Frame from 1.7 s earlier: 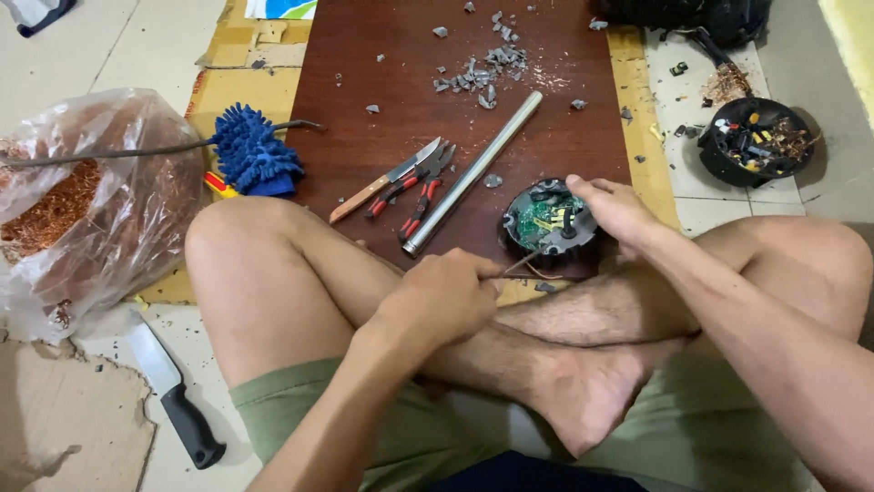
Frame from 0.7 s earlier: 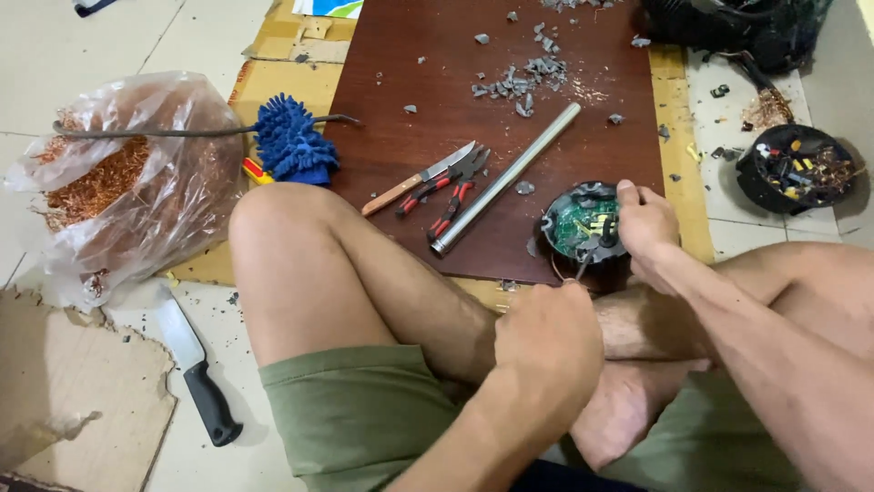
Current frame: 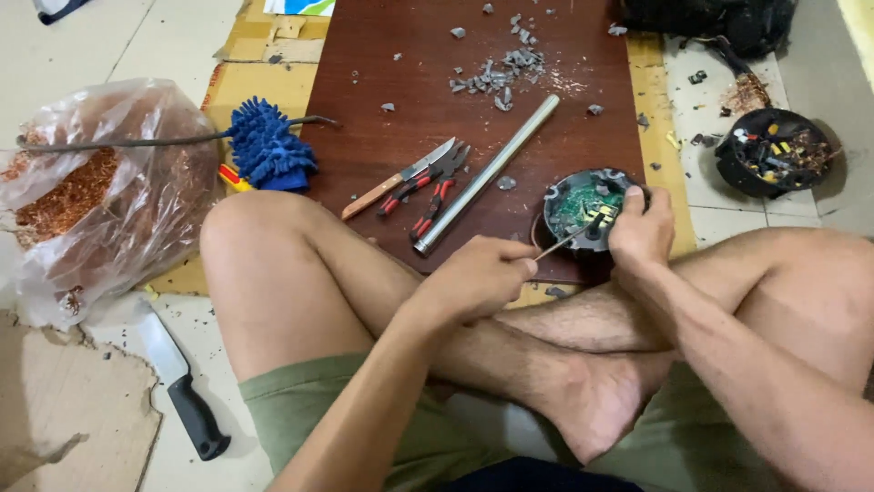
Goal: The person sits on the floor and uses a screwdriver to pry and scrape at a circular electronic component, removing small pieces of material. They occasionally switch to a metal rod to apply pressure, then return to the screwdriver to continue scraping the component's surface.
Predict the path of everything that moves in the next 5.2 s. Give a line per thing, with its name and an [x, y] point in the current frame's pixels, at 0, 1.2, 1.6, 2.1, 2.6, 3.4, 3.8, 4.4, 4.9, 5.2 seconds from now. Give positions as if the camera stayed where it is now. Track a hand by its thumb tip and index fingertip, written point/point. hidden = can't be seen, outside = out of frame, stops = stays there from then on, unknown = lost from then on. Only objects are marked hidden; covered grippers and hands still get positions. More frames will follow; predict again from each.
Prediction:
screwdriver: [537, 257] [537, 267] [514, 253] [539, 278] [544, 271] [516, 255] [503, 263] [529, 262] [540, 253] [556, 240]
left hand: [525, 276]/[537, 261] [526, 291]/[534, 280] [511, 276]/[511, 257] [517, 301]/[536, 287] [536, 288]/[547, 275] [509, 268]/[516, 260] [490, 275]/[504, 268] [534, 281]/[535, 271] [537, 270]/[539, 257] [553, 281]/[549, 245]
right hand: [634, 192]/[639, 193] [619, 196]/[636, 175] [614, 196]/[637, 173] [610, 175]/[627, 173] [621, 184]/[644, 184] [613, 199]/[636, 196] [594, 204]/[621, 184] [594, 199]/[618, 186] [605, 193]/[629, 177] [617, 187]/[641, 181]

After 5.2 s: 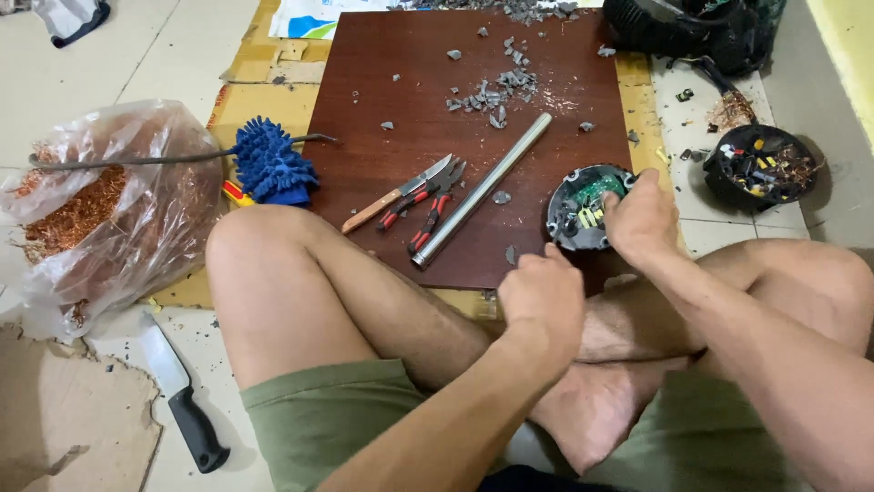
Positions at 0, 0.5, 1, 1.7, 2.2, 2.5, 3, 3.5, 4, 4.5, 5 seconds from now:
round black housing with green circuit board: [590, 210] [580, 216] [557, 222] [564, 217] [562, 221] [562, 219] [561, 216] [559, 221] [564, 222] [571, 211] [576, 216]
screwdriver: [553, 246] [536, 254] [523, 256] [516, 255] [521, 258] [511, 262] [505, 259] [518, 262] [525, 262] [536, 255] [514, 259]
left hand: [551, 286]/[546, 251] [529, 285]/[529, 269] [508, 294]/[510, 306] [507, 279]/[504, 265] [513, 291]/[513, 271] [493, 289]/[491, 290] [493, 270]/[498, 263] [521, 284]/[504, 274] [506, 298]/[506, 295] [540, 280]/[540, 273] [500, 270]/[507, 266]
right hand: [613, 194]/[635, 188] [598, 201]/[622, 185] [568, 205]/[588, 185] [577, 199]/[595, 183] [578, 202]/[597, 183] [573, 204]/[590, 183] [575, 196]/[595, 180] [569, 204]/[589, 185] [574, 207]/[592, 188] [587, 197]/[612, 180] [591, 203]/[618, 185]

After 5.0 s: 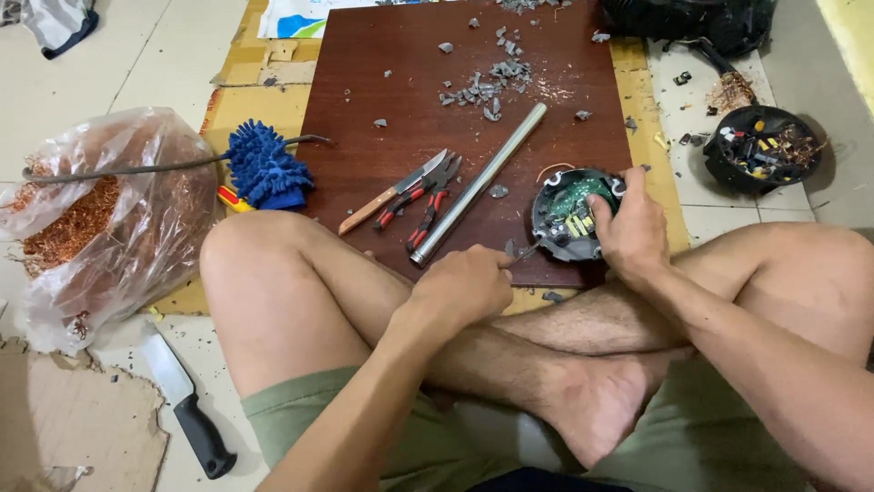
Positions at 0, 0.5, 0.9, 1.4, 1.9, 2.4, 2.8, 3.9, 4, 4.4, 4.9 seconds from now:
round black housing with green circuit board: [575, 216] [570, 225] [570, 224] [564, 224] [567, 225] [583, 222] [612, 212] [586, 239] [582, 250] [591, 236] [608, 232]
screwdriver: [512, 262] [528, 273] [523, 281] [528, 265] [526, 281] [550, 260] [580, 255] [535, 293] [540, 292] [564, 288] [563, 269]
left hand: [499, 274]/[506, 270] [511, 311]/[519, 286] [506, 311]/[512, 311] [519, 299]/[529, 309] [505, 321]/[507, 325] [543, 297]/[546, 304] [598, 309]/[576, 290] [514, 310]/[525, 304] [528, 313]/[533, 308] [568, 335]/[563, 338] [559, 308]/[559, 276]
right hand: [590, 202]/[616, 184] [584, 211]/[604, 189] [586, 210]/[607, 190] [578, 208]/[597, 186] [581, 211]/[598, 188] [596, 209]/[614, 184] [641, 197]/[666, 183] [590, 217]/[608, 201] [583, 221]/[595, 206] [607, 209]/[622, 204] [635, 212]/[656, 209]

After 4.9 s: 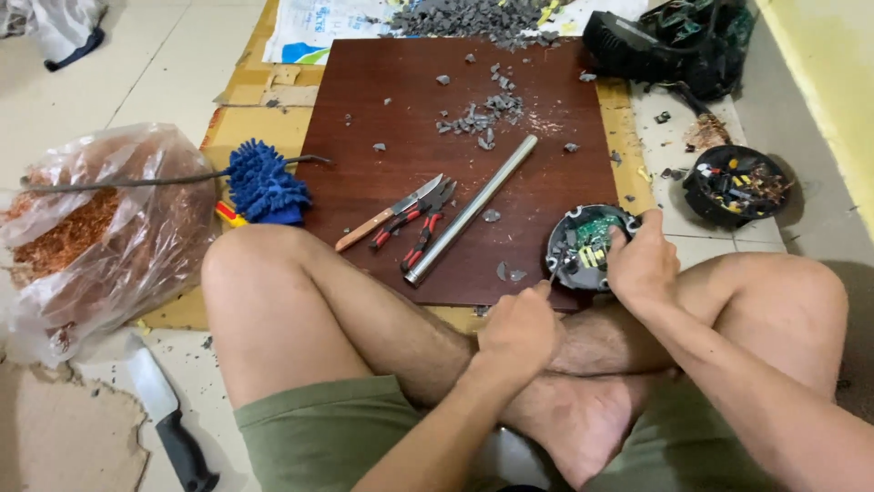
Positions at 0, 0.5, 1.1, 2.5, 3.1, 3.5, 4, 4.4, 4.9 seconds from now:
round black housing with green circuit board: [591, 249] [567, 257] [570, 258] [559, 179] [597, 227] [585, 241] [574, 247] [553, 254] [566, 247]
screwdriver: [549, 283] [513, 282] [525, 293] [481, 264] [508, 283] [525, 279] [532, 271] [533, 274] [534, 278]
left hand: [545, 321]/[545, 290] [495, 294]/[486, 297] [509, 327]/[516, 314] [472, 267]/[476, 253] [498, 308]/[509, 280] [514, 298]/[526, 282] [518, 296]/[530, 280] [497, 289]/[496, 294] [535, 318]/[530, 289]
right hand: [617, 231]/[636, 228] [575, 236]/[587, 221] [587, 233]/[604, 222] [575, 211]/[578, 175] [617, 225]/[625, 219] [599, 235]/[611, 202] [589, 236]/[599, 208] [565, 238]/[558, 205] [580, 243]/[583, 211]

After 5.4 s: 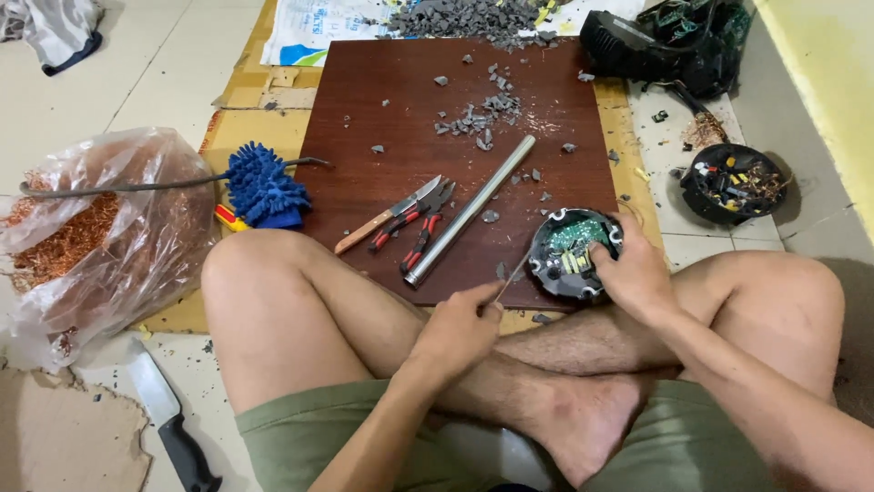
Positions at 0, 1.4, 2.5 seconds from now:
screwdriver: [501, 290] [517, 297] [532, 293]
left hand: [493, 310]/[501, 290] [501, 311]/[520, 304] [510, 303]/[511, 308]
right hand: [590, 243]/[604, 216] [594, 221]/[608, 212] [583, 230]/[587, 218]

